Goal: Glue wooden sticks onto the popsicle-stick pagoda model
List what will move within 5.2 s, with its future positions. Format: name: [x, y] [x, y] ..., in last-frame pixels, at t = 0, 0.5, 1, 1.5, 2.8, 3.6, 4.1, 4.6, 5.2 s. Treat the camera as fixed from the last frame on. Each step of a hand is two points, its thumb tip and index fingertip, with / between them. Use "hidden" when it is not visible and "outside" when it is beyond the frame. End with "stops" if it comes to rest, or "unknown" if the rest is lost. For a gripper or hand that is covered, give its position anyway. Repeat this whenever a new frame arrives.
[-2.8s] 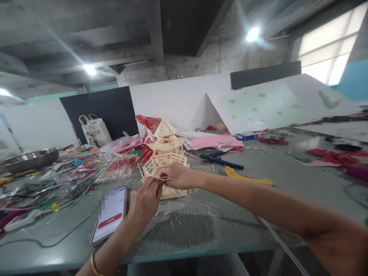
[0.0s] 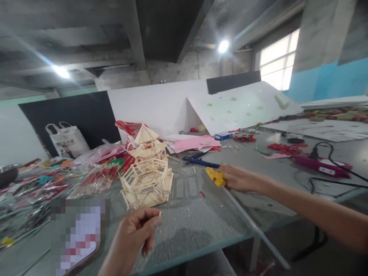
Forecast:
yellow hot glue gun: hidden [209, 194] [191, 212] [192, 214] [191, 216] [191, 217] [203, 197] [206, 169] [206, 169]
small wooden stick: [159, 215] [149, 214] [149, 208] [152, 208] [150, 209] [147, 208] [129, 204] [134, 196] [136, 189]
left hand: [161, 215]/[160, 216] [152, 213]/[150, 219] [151, 209]/[150, 214] [153, 209]/[153, 214] [150, 210]/[153, 215] [146, 208]/[149, 212] [127, 206]/[130, 205] [137, 196]/[137, 197] [138, 194]/[140, 194]

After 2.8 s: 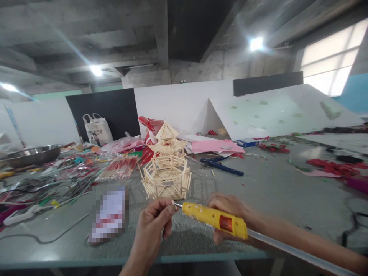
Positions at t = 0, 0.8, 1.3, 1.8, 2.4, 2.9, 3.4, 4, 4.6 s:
yellow hot glue gun: [216, 219] [215, 220] [226, 203] [236, 176] stops
small wooden stick: [173, 203] [171, 201] [155, 194] [156, 188] [159, 182] [158, 181] [159, 181] [159, 181] hidden
left hand: [174, 204]/[174, 209] [171, 201]/[171, 205] [154, 195]/[155, 195] [159, 189]/[158, 190] [160, 187]/[161, 187] stops
right hand: [214, 245]/[212, 219] [212, 244]/[213, 220] [224, 199]/[229, 199] [225, 178]/[219, 174] [171, 186]/[164, 180] [172, 185]/[171, 186] stops

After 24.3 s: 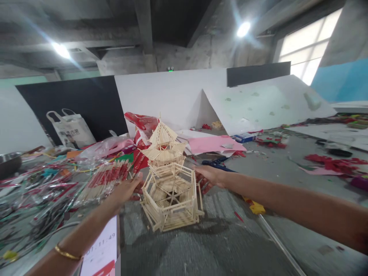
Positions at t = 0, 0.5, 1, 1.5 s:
hexagonal wooden stick pagoda section: [171, 197] [169, 202] [174, 212] [180, 217]
left hand: [143, 175]/[147, 186] [143, 178]/[148, 189] [145, 197]/[144, 200] [142, 232]/[134, 204]
right hand: [190, 165]/[193, 181] [191, 167]/[193, 184] [199, 170]/[201, 189] [215, 180]/[209, 186]

